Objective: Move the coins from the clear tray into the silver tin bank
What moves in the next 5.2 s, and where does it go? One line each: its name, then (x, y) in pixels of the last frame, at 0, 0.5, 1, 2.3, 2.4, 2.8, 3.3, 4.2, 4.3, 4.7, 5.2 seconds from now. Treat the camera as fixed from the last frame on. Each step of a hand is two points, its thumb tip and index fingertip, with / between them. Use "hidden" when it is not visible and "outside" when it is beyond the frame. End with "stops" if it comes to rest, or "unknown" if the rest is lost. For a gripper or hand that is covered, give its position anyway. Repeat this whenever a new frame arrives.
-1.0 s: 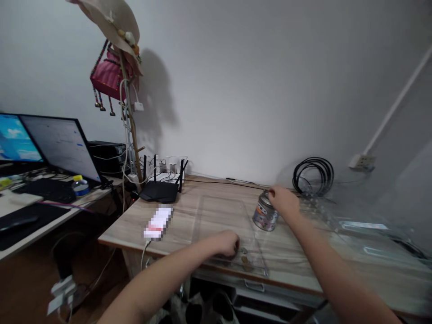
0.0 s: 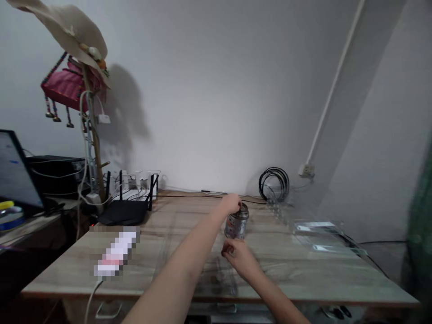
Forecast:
small metal coin: (223, 253) (249, 213) (250, 206) hidden hidden hidden hidden hidden hidden hidden hidden
small metal coin: hidden hidden hidden (214, 278) (214, 278) (210, 277) (209, 268) (240, 203) (239, 203) hidden hidden
small metal coin: hidden hidden hidden hidden hidden hidden (198, 273) (195, 244) (188, 235) (184, 239) (175, 225)
left hand: (238, 206)/(242, 207) (238, 203)/(237, 201) (240, 203)/(236, 202) (193, 268)/(199, 267) (192, 269)/(197, 267) (189, 267)/(194, 270) (190, 280)/(203, 287) (194, 250)/(194, 248) (188, 238)/(188, 236) (183, 239)/(183, 242) (174, 221)/(174, 219)
right hand: (225, 252)/(222, 252) (248, 213)/(248, 214) (252, 205)/(251, 207) (221, 276)/(219, 280) (222, 277)/(220, 280) (217, 283)/(216, 284) (217, 275)/(211, 274) (241, 205)/(239, 205) (241, 205)/(239, 205) (201, 268)/(196, 264) (195, 263)/(192, 264)

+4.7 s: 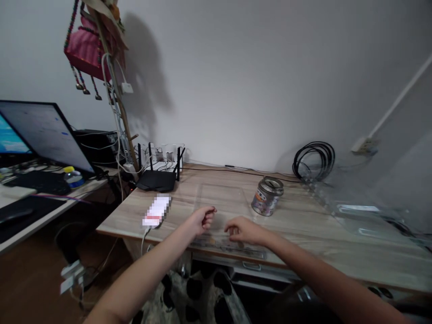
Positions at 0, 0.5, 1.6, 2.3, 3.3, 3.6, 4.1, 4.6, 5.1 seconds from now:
small metal coin: (215, 210) (204, 197) hidden hidden hidden hidden hidden hidden hidden
left hand: (213, 210)/(213, 212) (203, 194)/(204, 191) (214, 181)/(226, 189) (199, 227)/(200, 216) (191, 220)/(197, 219) (194, 218)/(196, 220) (192, 220)/(195, 221) (192, 219)/(194, 219) (191, 226)/(196, 227)
right hand: (232, 236)/(225, 231) (225, 231)/(222, 231) (234, 183)/(232, 186) (231, 228)/(234, 228) (209, 222)/(206, 221) (205, 221)/(201, 220) (207, 231)/(204, 228) (203, 238)/(200, 233) (205, 240)/(202, 238)

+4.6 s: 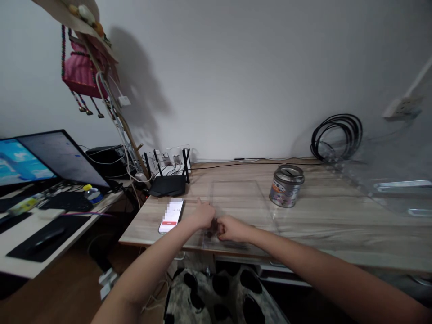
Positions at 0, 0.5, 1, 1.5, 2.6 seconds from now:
small metal coin: hidden hidden (240, 222) (248, 205) (245, 204)
left hand: (208, 221)/(210, 221) (207, 228)/(213, 229) (208, 231)/(210, 235) (234, 203)/(236, 203) (244, 205)/(242, 205)
right hand: (222, 239)/(218, 235) (224, 241)/(221, 239) (242, 223)/(241, 223) (246, 206)/(248, 207) (244, 206)/(240, 204)

